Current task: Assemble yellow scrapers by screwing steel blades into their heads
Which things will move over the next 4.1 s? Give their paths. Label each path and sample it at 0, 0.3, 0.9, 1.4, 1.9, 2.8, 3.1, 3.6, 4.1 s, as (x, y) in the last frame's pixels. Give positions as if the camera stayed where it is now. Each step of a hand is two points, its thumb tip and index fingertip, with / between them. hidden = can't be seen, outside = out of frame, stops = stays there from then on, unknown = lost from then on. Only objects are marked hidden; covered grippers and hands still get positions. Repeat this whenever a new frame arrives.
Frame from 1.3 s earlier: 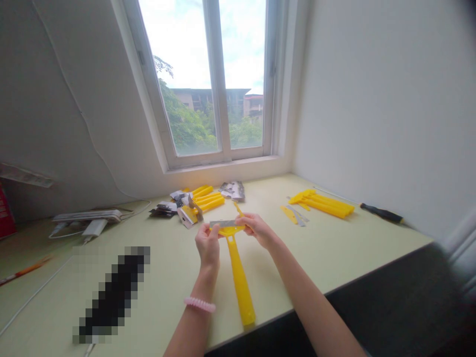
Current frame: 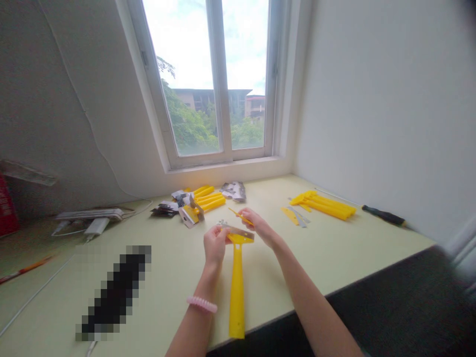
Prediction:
yellow clamp plate: (243, 218) (233, 227) (230, 229) (229, 230) (229, 232) stops
left hand: (229, 229)/(230, 230) (225, 227)/(226, 229) (219, 227)/(222, 228) (218, 227)/(221, 227) (220, 228)/(221, 229) (216, 230)/(221, 229) stops
right hand: (241, 213)/(239, 217) (237, 227)/(238, 228) (234, 230)/(233, 232) (232, 230)/(233, 229) (233, 231)/(234, 232) (232, 233)/(234, 235) (231, 234)/(235, 233) (231, 234)/(236, 233) (231, 234)/(239, 233)

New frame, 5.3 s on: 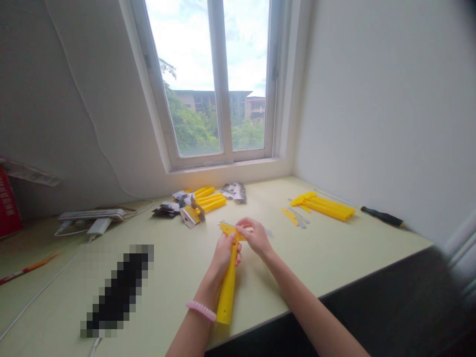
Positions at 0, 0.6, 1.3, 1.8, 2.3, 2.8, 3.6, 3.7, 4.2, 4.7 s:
yellow scraper handle: (229, 274) (232, 282) (220, 264) (219, 263) (222, 266) (227, 274) (228, 276) (228, 275) (228, 276) (219, 261)
yellow clamp plate: (233, 232) (238, 241) (208, 230) (205, 233) (216, 231) (230, 235) (228, 236) (228, 236) (228, 235) (199, 235)
left hand: (237, 231)/(238, 232) (246, 240)/(249, 242) (210, 230)/(211, 233) (208, 233)/(209, 234) (217, 232)/(218, 234) (232, 233)/(232, 237) (234, 234)/(234, 234) (234, 233)/(234, 234) (234, 234)/(235, 236) (204, 235)/(206, 236)
right hand: (237, 227)/(236, 227) (236, 232)/(229, 233) (242, 226)/(236, 227) (225, 230)/(227, 229) (233, 228)/(230, 228) (237, 221)/(236, 220) (225, 231)/(223, 230) (225, 230)/(222, 229) (227, 229)/(226, 227) (231, 228)/(226, 227)

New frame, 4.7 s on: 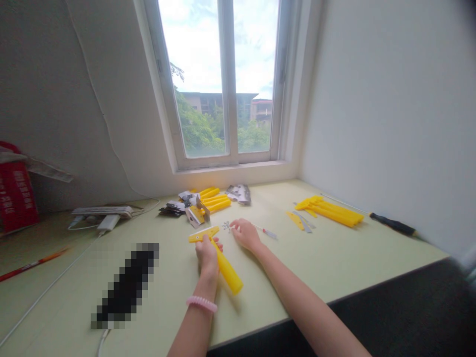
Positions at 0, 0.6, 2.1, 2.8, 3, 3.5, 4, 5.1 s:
yellow scraper handle: (223, 262) (227, 267) (230, 271) (231, 272) (230, 272) (233, 287) (232, 260) (210, 249)
yellow clamp plate: (204, 235) (213, 234) (226, 234) (228, 233) (228, 232) (233, 230) (234, 228) hidden
left hand: (209, 236)/(211, 237) (215, 235)/(217, 237) (227, 235)/(230, 236) (230, 232)/(234, 234) (229, 232)/(233, 236) (238, 247)/(239, 228) (232, 247)/(241, 230) (213, 228)/(203, 217)
right hand: (236, 229)/(231, 229) (235, 233)/(231, 233) (236, 230)/(233, 229) (239, 233)/(235, 228) (240, 233)/(235, 227) (243, 230)/(241, 222) (243, 230)/(242, 222) (235, 222)/(230, 222)

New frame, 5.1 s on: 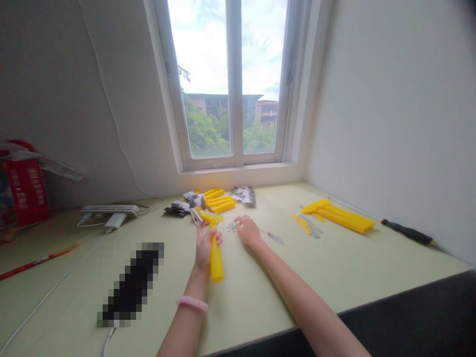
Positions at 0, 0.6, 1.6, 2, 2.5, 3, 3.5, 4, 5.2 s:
yellow scraper handle: (215, 250) (213, 252) (215, 254) (218, 257) (217, 259) (216, 256) (216, 257) (218, 260) (220, 262)
small clear-handled screwdriver: (270, 234) (270, 234) (270, 234) (270, 234) (270, 234) (266, 231) (271, 223) (260, 226) (261, 226)
left hand: (218, 229)/(208, 218) (219, 230)/(212, 217) (223, 233)/(217, 219) (228, 236)/(223, 221) (229, 237)/(225, 220) (225, 236)/(219, 221) (225, 237)/(220, 223) (229, 241)/(225, 227) (232, 242)/(229, 226)
right hand: (240, 224)/(234, 224) (234, 224)/(232, 228) (241, 220)/(238, 218) (239, 223)/(238, 223) (238, 227)/(238, 225) (260, 225)/(258, 224) (271, 223)/(272, 224) (262, 223)/(261, 225) (267, 221)/(261, 220)

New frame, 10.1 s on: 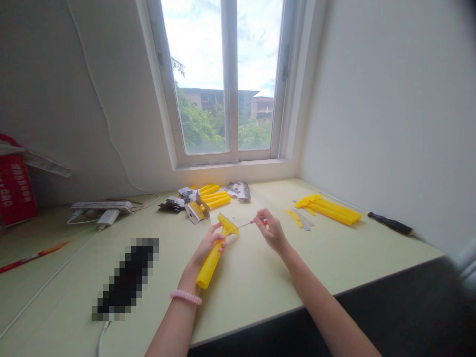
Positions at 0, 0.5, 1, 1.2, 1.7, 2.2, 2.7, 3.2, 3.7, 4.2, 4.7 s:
small clear-handled screwdriver: (253, 221) (253, 223) (253, 222) (253, 221) (259, 212) (255, 225) (261, 226) (261, 226) (261, 226) (261, 226) (258, 223)
right hand: (258, 218)/(258, 220) (256, 219)/(257, 222) (256, 219)/(258, 222) (256, 219)/(256, 220) (263, 213)/(260, 210) (255, 224)/(254, 221) (237, 216)/(234, 220) (234, 213)/(233, 214) (228, 219)/(228, 219) (229, 220)/(229, 221) (257, 225)/(257, 222)

